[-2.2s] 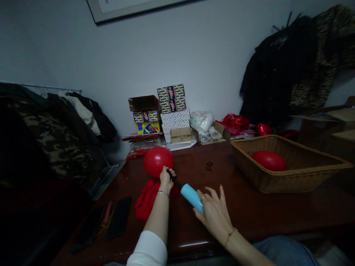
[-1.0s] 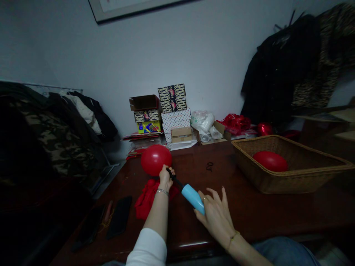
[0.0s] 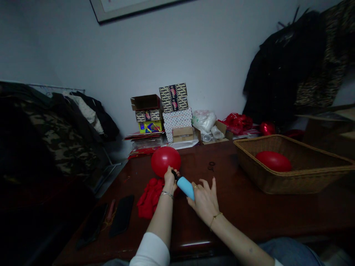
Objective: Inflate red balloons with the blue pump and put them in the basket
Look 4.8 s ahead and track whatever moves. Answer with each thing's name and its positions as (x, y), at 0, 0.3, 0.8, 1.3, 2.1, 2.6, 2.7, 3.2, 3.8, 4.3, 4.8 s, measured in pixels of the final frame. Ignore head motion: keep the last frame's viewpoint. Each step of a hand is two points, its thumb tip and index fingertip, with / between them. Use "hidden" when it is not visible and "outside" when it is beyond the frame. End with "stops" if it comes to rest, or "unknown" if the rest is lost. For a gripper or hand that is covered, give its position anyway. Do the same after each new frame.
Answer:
blue hand pump: (186, 188) (192, 193) (207, 206) (195, 195) (194, 193) (194, 192) (194, 192) (196, 194) (200, 197) (216, 201) (235, 189)
right hand: (190, 196)/(193, 184) (196, 203)/(198, 189) (213, 218)/(211, 200) (200, 203)/(200, 189) (198, 201)/(200, 187) (198, 202)/(200, 187) (198, 202)/(200, 187) (199, 203)/(201, 188) (204, 206)/(205, 191) (222, 210)/(220, 195) (238, 196)/(241, 186)

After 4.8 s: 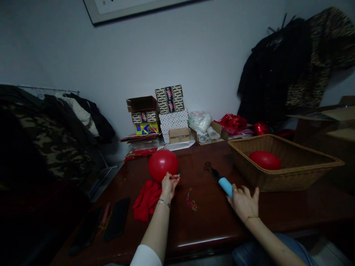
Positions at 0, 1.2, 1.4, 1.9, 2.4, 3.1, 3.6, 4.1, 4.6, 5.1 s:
red balloon: (163, 165) (173, 163) (184, 171) (178, 184) (167, 194) (167, 206) (165, 211) (167, 208) (170, 217) (170, 211)
blue hand pump: (228, 188) (227, 196) stops
left hand: (169, 173)/(171, 177) (171, 177)/(170, 186) (174, 184)/(172, 195) (167, 185)/(163, 185) (165, 189)/(170, 184) (163, 189)/(163, 187) (164, 196)/(167, 192) (166, 196)/(166, 191) (166, 196)/(168, 193) (164, 195)/(165, 194)
right hand: (231, 195)/(234, 185) (184, 189)/(185, 166) (174, 196)/(174, 169) (172, 197)/(173, 172) (170, 204)/(170, 174) (162, 210)/(169, 181) (168, 220)/(171, 178) (162, 221)/(170, 182) (166, 225)/(170, 174) (195, 187)/(193, 180)

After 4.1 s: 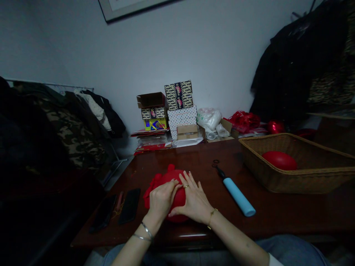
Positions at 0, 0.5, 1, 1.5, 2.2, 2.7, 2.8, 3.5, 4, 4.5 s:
red balloon: (177, 198) (181, 206) (181, 202) (181, 199) (182, 198) (181, 203) (181, 204) (181, 206) stops
left hand: (177, 187)/(177, 183) (177, 188)/(179, 185) (175, 187)/(176, 186) (174, 186)/(175, 186) (175, 185)/(176, 183) (176, 183)/(177, 183) (176, 184)/(177, 183) (177, 185)/(180, 185) (179, 187)/(183, 187) (179, 188)/(185, 186)
right hand: (173, 210)/(181, 175) (178, 214)/(181, 168) (204, 182)/(201, 176) (199, 181)/(197, 181) (199, 174)/(197, 175) (184, 177)/(181, 179) (184, 179)/(180, 180) (185, 180)/(183, 183) (187, 183)/(187, 187) (185, 189)/(181, 189)

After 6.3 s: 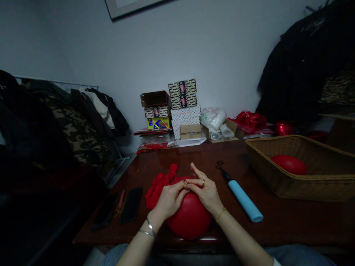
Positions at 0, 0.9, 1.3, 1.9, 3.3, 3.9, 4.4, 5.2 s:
red balloon: (189, 211) (188, 214) (189, 215) (191, 212) (178, 213) (177, 203) stops
left hand: (186, 190)/(189, 191) (181, 190)/(186, 184) (178, 189)/(184, 185) (177, 187)/(179, 183) (174, 191)/(175, 189) (168, 187)/(170, 187) (173, 197)/(174, 193) (171, 191)/(169, 192)
right hand: (189, 185)/(186, 180) (186, 187)/(183, 185) (187, 187)/(183, 186) (187, 179)/(187, 180) (175, 191)/(171, 188) (177, 192)/(171, 191) (173, 196)/(169, 196) (174, 199)/(170, 200)

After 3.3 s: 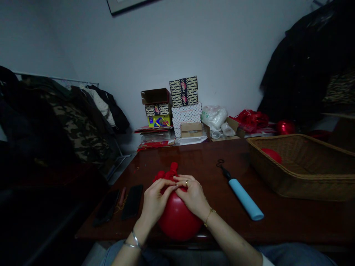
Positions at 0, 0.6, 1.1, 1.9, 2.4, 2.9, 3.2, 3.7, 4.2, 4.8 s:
red balloon: (180, 211) (178, 201) (177, 202) (177, 203) (177, 203) (178, 203) (177, 203) (178, 208) (178, 208) (179, 205)
small rubber band: hidden hidden hidden hidden hidden hidden (175, 196) (174, 192) (177, 186) hidden
left hand: (175, 189)/(176, 187) (170, 185)/(172, 185) (175, 195)/(176, 191) (172, 189)/(171, 190) (173, 196)/(175, 194) (173, 189)/(173, 191) (173, 189)/(173, 191) (170, 192)/(166, 202) (175, 183)/(173, 173) (181, 187)/(182, 185)
right hand: (176, 189)/(173, 186) (179, 190)/(172, 189) (174, 194)/(171, 193) (176, 197)/(171, 197) (174, 197)/(172, 198) (174, 199)/(172, 198) (175, 197)/(173, 198) (179, 189)/(177, 188) (182, 188)/(177, 183) (183, 190)/(176, 184)

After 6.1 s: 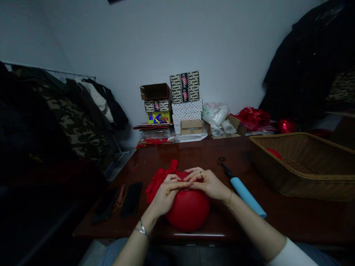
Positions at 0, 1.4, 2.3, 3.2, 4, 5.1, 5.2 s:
red balloon: (187, 204) (188, 200) (185, 198) (185, 197) (181, 199) stops
left hand: (181, 187)/(190, 184) (181, 180)/(181, 178) (174, 186)/(175, 182) (174, 183)/(176, 182) (171, 184)/(174, 186) (175, 177)/(169, 179) (175, 176)/(171, 180)
right hand: (190, 186)/(189, 187) (188, 174)/(186, 165) (180, 182)/(178, 183) (181, 183)/(179, 185) (183, 182)/(181, 182) stops

